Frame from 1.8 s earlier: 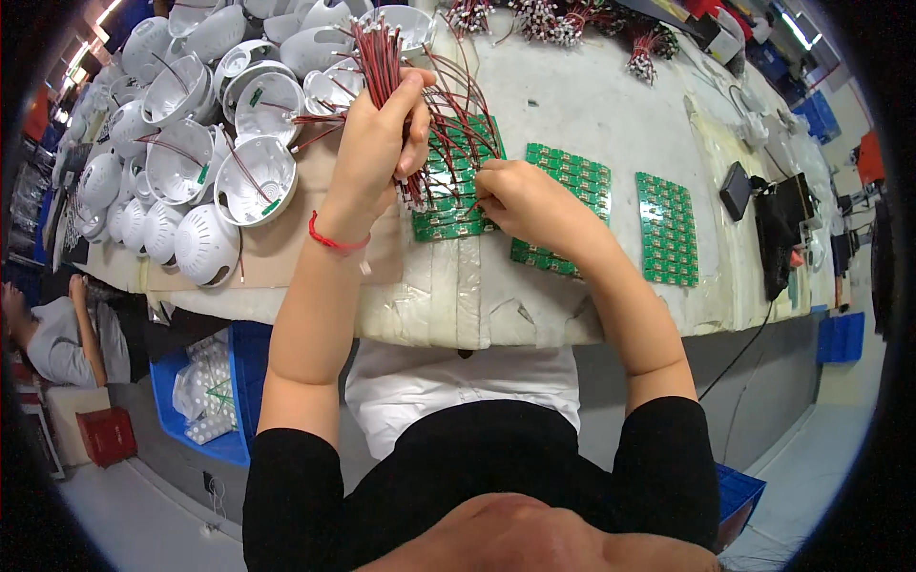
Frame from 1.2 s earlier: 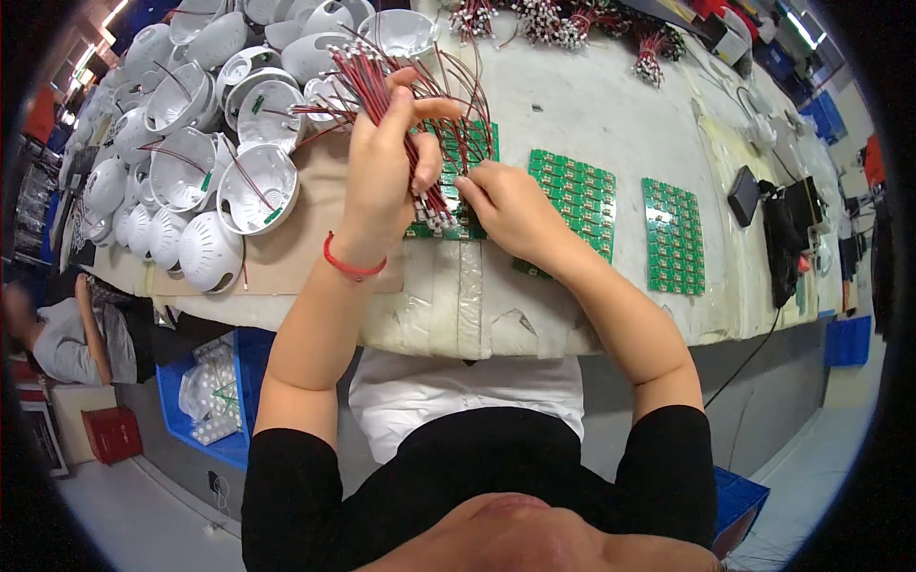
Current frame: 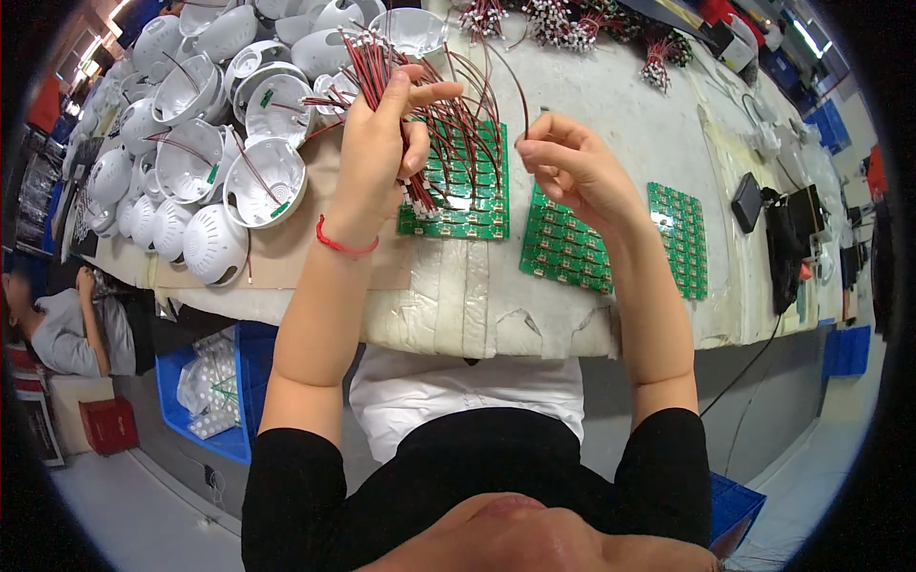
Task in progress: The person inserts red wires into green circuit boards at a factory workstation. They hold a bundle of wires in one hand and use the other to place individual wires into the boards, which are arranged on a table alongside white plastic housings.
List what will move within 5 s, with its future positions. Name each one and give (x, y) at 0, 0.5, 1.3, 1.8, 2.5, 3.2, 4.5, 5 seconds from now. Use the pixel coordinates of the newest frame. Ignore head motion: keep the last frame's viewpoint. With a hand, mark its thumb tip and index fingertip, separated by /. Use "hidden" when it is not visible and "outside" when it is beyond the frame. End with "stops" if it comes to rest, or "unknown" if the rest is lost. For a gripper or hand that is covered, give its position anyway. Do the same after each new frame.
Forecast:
bundle of red and black wires: (394, 114) (397, 116) (395, 118) (402, 108) (427, 107) (410, 123) (413, 122) (375, 134)
red and black wire: (515, 80) (494, 130) (486, 132) (477, 143) hidden hidden hidden hidden
red and black wire: hidden hidden hidden hidden hidden (425, 205) (531, 86) (449, 153)
left hand: (403, 71)/(424, 73) (402, 73)/(425, 77) (403, 73)/(427, 74) (418, 74)/(440, 77) (446, 80)/(465, 94) (414, 79)/(440, 89) (414, 74)/(442, 97) (360, 64)/(394, 65)
right hand: (525, 147)/(532, 151) (505, 196)/(514, 196) (505, 200)/(508, 190) (507, 206)/(512, 200) (514, 196)/(522, 190) (491, 201)/(475, 178) (566, 166)/(557, 167) (445, 206)/(445, 198)

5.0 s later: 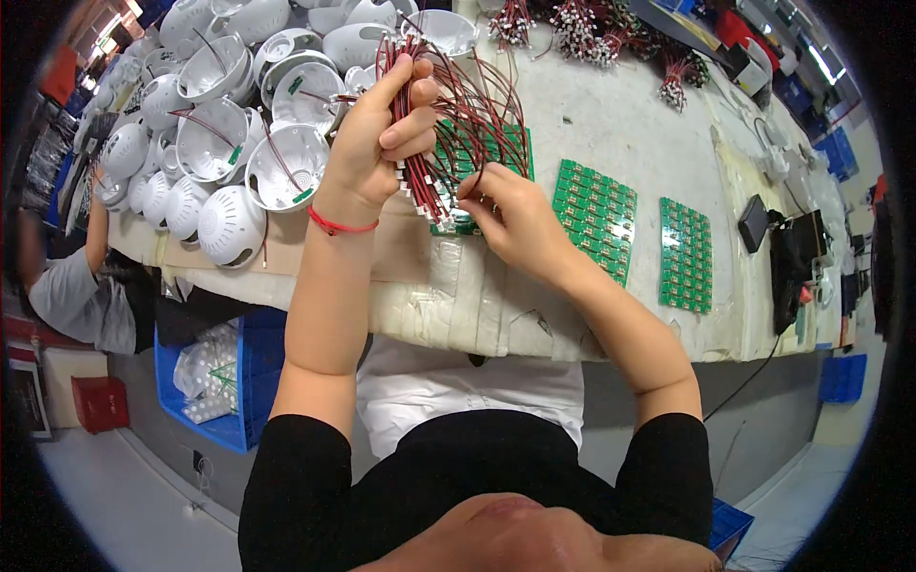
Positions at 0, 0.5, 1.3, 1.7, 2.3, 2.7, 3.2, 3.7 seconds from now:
bundle of red and black wires: (409, 129) (403, 120) (414, 117) (429, 120) (430, 115) (419, 118) stops
red and black wire: hidden hidden hidden hidden (461, 160) (556, 116) (478, 157) (477, 161)
left hand: (400, 60)/(434, 64) (397, 60)/(420, 61) (410, 58)/(438, 61) (428, 62)/(451, 72) (435, 63)/(457, 75) (415, 60)/(452, 76) (425, 67)/(455, 74) (422, 68)/(453, 75)
right hand: (469, 205)/(469, 197) (462, 214)/(473, 206) (466, 220)/(468, 212) (488, 176)/(486, 189) (495, 209)/(494, 220) (525, 191)/(523, 198) (486, 212)/(485, 206) (486, 215)/(494, 214)

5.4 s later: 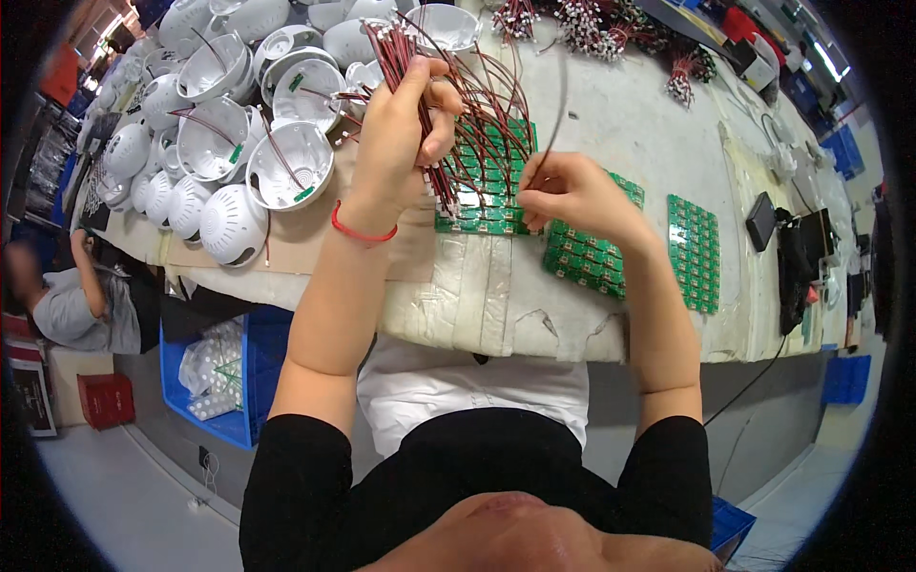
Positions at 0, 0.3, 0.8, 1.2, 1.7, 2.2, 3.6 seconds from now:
red and black wire: (560, 114) (507, 150) (507, 152) (502, 155) hidden hidden hidden
red and black wire: hidden hidden hidden hidden (454, 146) (475, 143) (526, 157)
right hand: (523, 197)/(531, 198) (518, 207)/(521, 203) (518, 211)/(526, 207) (515, 215)/(522, 207) (498, 200)/(511, 197) (518, 202)/(527, 203) (540, 216)/(545, 206)

